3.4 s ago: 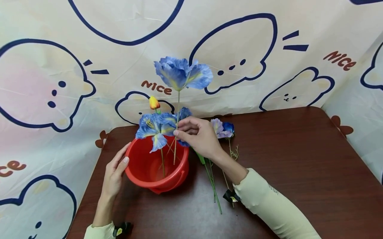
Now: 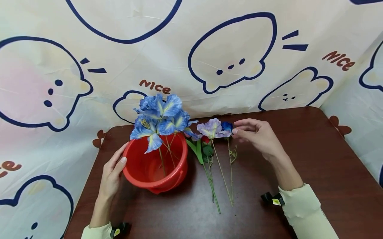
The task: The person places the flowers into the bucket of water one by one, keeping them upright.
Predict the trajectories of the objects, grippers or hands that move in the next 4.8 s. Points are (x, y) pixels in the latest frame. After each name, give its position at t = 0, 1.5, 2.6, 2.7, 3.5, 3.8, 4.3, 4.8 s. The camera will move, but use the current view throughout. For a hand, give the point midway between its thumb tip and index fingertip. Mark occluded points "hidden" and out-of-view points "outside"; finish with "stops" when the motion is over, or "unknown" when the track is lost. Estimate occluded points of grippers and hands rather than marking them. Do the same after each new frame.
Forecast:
purple iris flower: (211, 130) (211, 130) (211, 129) (212, 130) (216, 119) (222, 100) (215, 66) (185, 67)
right hand: (231, 128) (219, 145) (213, 157) (213, 157) (214, 152) (216, 137) (201, 118) (173, 119)

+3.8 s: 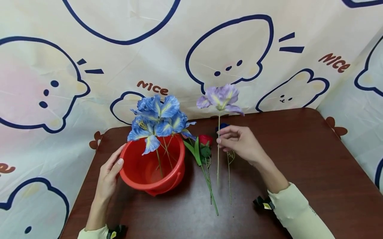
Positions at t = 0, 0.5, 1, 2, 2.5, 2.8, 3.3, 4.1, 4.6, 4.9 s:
purple iris flower: (220, 101) (213, 67) (183, 68) (157, 99) (156, 97) (152, 99) (151, 102) (186, 129) stops
right hand: (214, 138) (199, 119) (171, 120) (157, 138) (157, 134) (156, 135) (157, 138) (211, 136) (230, 131) (237, 133)

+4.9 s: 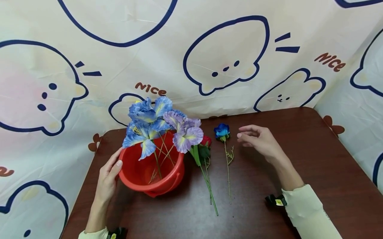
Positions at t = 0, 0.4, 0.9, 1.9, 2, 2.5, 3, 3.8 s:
blue rose: (222, 133) (222, 133) (222, 133) (222, 134) (223, 135) (224, 134) (228, 126) (211, 80)
right hand: (235, 132) (236, 135) (231, 143) (218, 154) (218, 154) (219, 155) (222, 147) (201, 118)

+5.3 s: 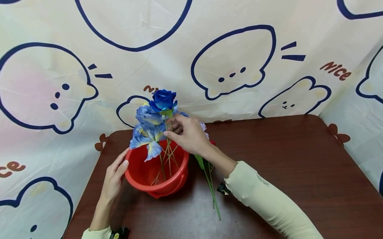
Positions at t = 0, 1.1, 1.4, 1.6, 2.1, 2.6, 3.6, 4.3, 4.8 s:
blue rose: (164, 103) (161, 116) (161, 120) (160, 120) (168, 125) stops
right hand: (161, 130) (159, 141) (160, 145) (159, 146) (186, 141) (211, 143) (209, 161) (205, 167) (213, 160)

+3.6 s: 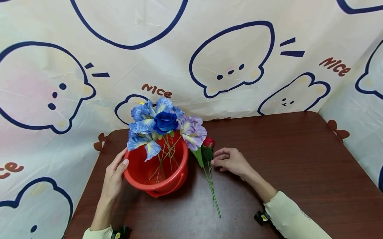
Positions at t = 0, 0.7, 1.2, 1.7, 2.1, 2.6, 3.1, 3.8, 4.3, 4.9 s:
red rose: (209, 144) (208, 146) (213, 138) (229, 129) (240, 114) (229, 99) (209, 85) (191, 96) (190, 103) (172, 113)
right hand: (209, 159) (204, 165) (212, 158) (226, 150) (233, 139) (221, 130) (199, 121) (179, 127) (179, 131) (170, 138)

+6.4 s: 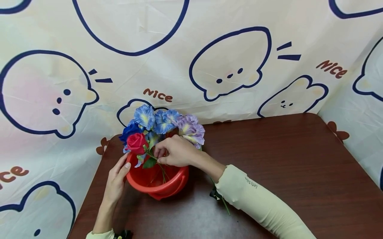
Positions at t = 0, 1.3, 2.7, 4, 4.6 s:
red rose: (138, 144) (131, 171) stops
pink tulip with green leaves: (202, 161) (202, 161) (200, 158) (215, 148) (232, 140)
right hand: (153, 161) (207, 152) (198, 162) (215, 157) (231, 148)

